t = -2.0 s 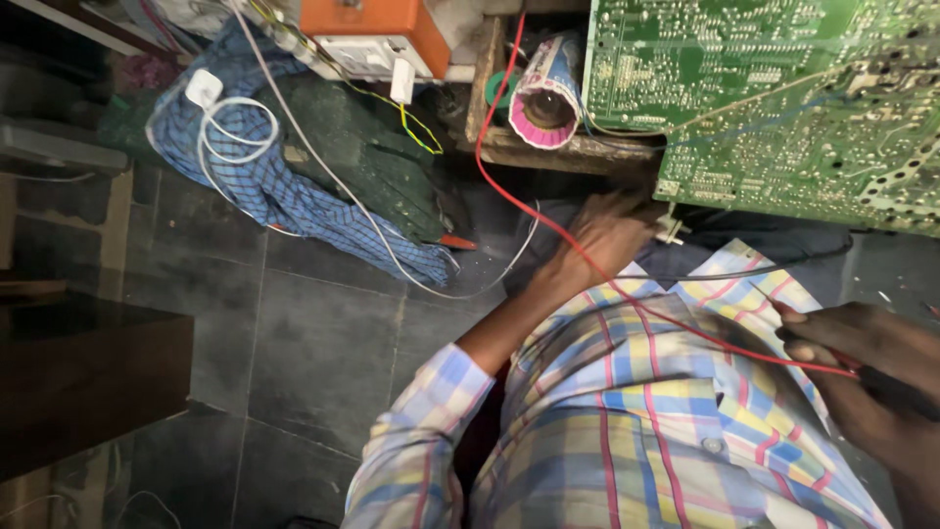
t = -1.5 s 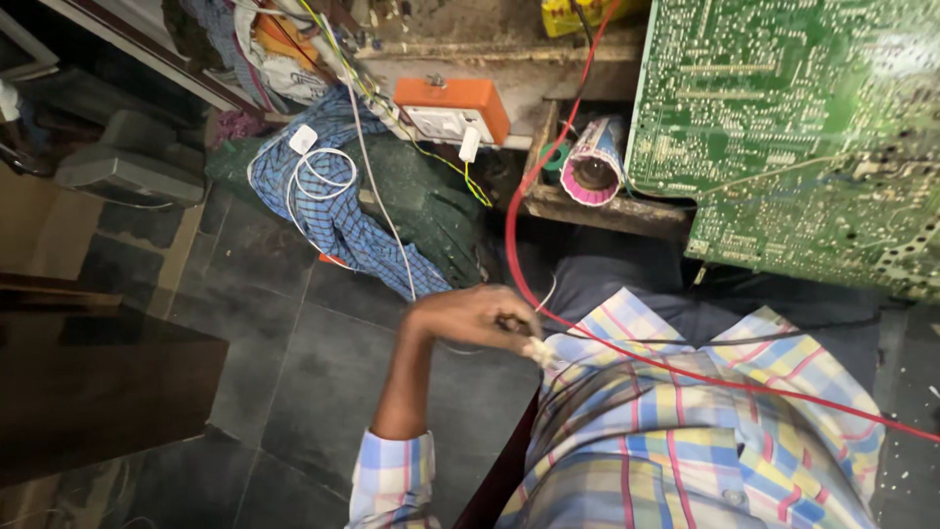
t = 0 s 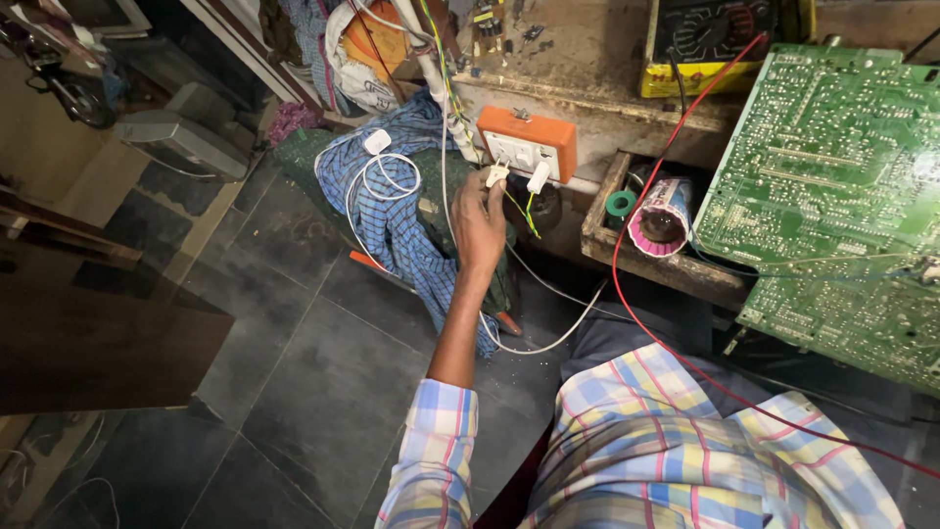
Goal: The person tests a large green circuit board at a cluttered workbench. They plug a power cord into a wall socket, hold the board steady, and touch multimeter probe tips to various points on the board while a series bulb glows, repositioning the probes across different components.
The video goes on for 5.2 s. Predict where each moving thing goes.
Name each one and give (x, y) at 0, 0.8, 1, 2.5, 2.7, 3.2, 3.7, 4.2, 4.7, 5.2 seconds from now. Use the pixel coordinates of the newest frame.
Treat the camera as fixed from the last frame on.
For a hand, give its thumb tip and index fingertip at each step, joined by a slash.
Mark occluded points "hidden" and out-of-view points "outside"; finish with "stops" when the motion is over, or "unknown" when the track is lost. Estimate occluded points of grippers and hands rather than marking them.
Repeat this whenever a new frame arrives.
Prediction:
left hand: (500, 184)/(493, 174) (499, 179)/(491, 167) (503, 174)/(494, 164) (716, 37)/(715, 10) (703, 38)/(702, 19) (693, 68)/(706, 36) (646, 440)/(646, 432) (677, 418)/(653, 417) (676, 409)/(654, 411) (676, 403)/(655, 409)

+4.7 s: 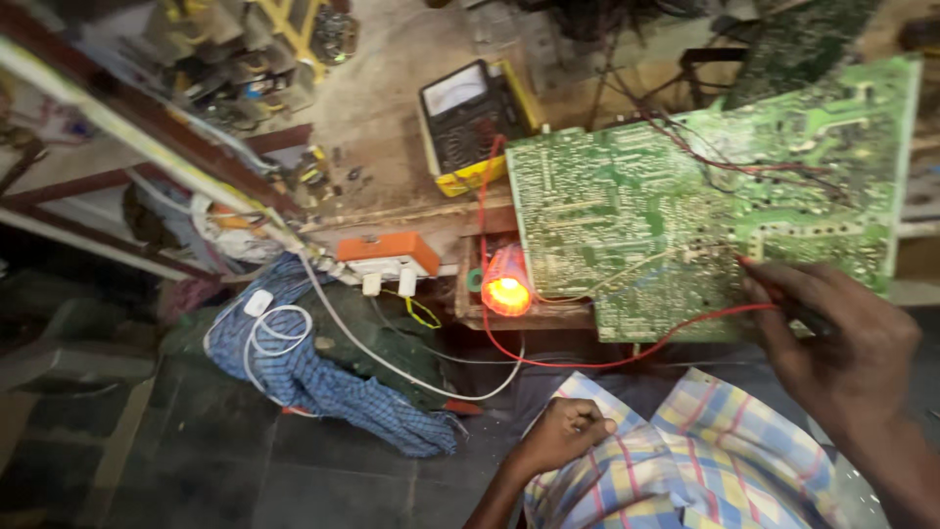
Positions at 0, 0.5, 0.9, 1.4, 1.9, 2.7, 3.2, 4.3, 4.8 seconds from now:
red and black multimeter probe: (786, 297) (786, 293) (801, 304) outside outside outside outside outside (897, 201)
right hand: (752, 294)/(754, 259) (754, 294)/(755, 260) (769, 293)/(775, 258) (900, 207)/(927, 177) outside (933, 212)/outside (926, 236)/(935, 231) (919, 218)/(933, 204) (866, 221)/(864, 213)

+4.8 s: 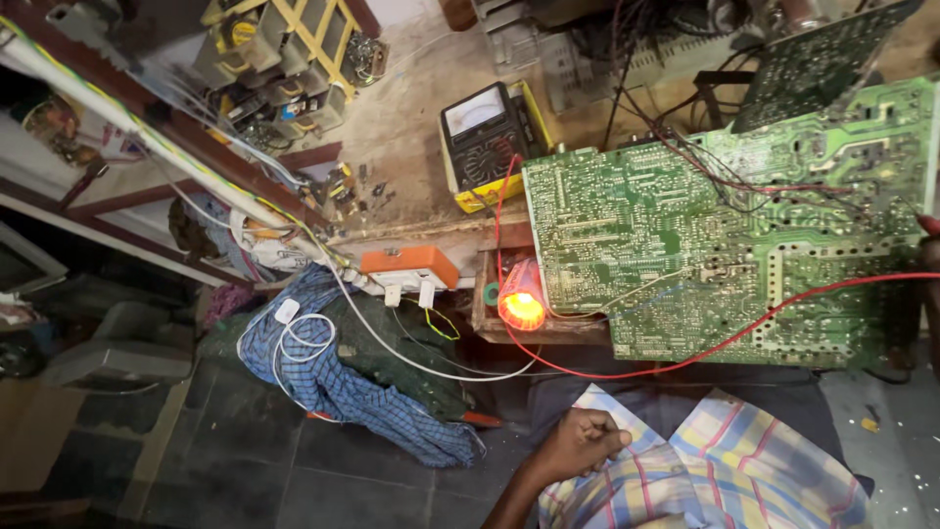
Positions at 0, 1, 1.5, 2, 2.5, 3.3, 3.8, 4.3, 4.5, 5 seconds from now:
red and black multimeter probe: (930, 225) outside outside outside outside (918, 213) (914, 218) outside (895, 492) (757, 464)
left hand: (626, 439)/(615, 452) (625, 441)/(613, 452) (623, 441)/(612, 452) (623, 440)/(610, 452) (624, 440)/(611, 451) (627, 437)/(614, 449) (627, 436)/(615, 449) (626, 444)/(610, 452) (621, 454)/(609, 462) (653, 406)/(661, 397)
right hand: (897, 245)/(894, 236) (938, 256)/outside outside (933, 247)/outside (920, 251)/(936, 223) (918, 239)/(904, 225) (915, 242)/(904, 229) outside (839, 473)/(865, 469) (727, 464)/(725, 448)

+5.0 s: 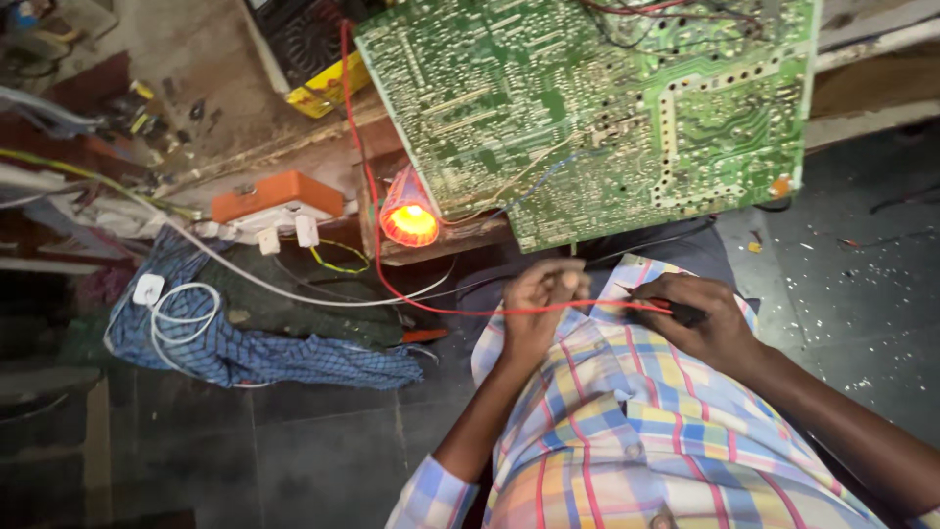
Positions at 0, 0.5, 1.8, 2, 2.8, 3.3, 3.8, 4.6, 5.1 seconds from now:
red and black multimeter probe: (668, 309) (666, 305) (671, 315) (675, 328) (698, 320) (711, 300) (732, 241) (677, 274) (654, 303)
left hand: (572, 281)/(579, 270) (568, 244)/(588, 254) (583, 239)/(602, 243) (583, 239)/(602, 242) (588, 242)/(603, 244) (586, 245)/(600, 244) (591, 256)/(599, 247) (275, 236)/(250, 224) (288, 189)/(267, 170)
right hand: (643, 316)/(640, 302) (641, 312)/(637, 299) (645, 322)/(639, 306) (646, 332)/(639, 310) (660, 315)/(660, 280) (671, 286)/(674, 255) (683, 220)/(693, 195) (655, 290)/(655, 263) (634, 305)/(627, 277)

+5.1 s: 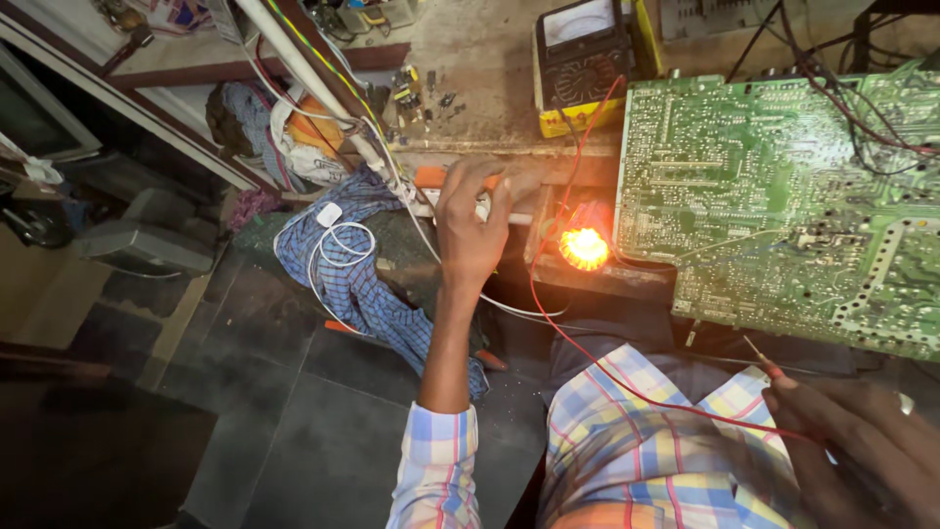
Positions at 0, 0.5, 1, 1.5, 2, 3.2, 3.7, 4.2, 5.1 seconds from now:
red and black multimeter probe: (808, 411) (879, 400) (923, 331) (920, 323) (869, 313) (847, 292) (847, 295) (863, 267) (862, 265)
left hand: (502, 184)/(497, 164) (441, 198)/(438, 185) (484, 164)/(483, 150) (530, 150)/(528, 131) (467, 223)/(466, 209) (487, 222)/(485, 211) (475, 224)/(472, 211) (671, 439)/(685, 424) (734, 337)/(748, 342)
right hand: (781, 406)/(787, 375) (827, 385)/(837, 349) (887, 336)/(895, 327) (882, 299)/(900, 276) (836, 299)/(846, 269) (824, 293)/(830, 260) (828, 295)/(830, 266) (836, 276)/(835, 246) (838, 276)/(832, 248)

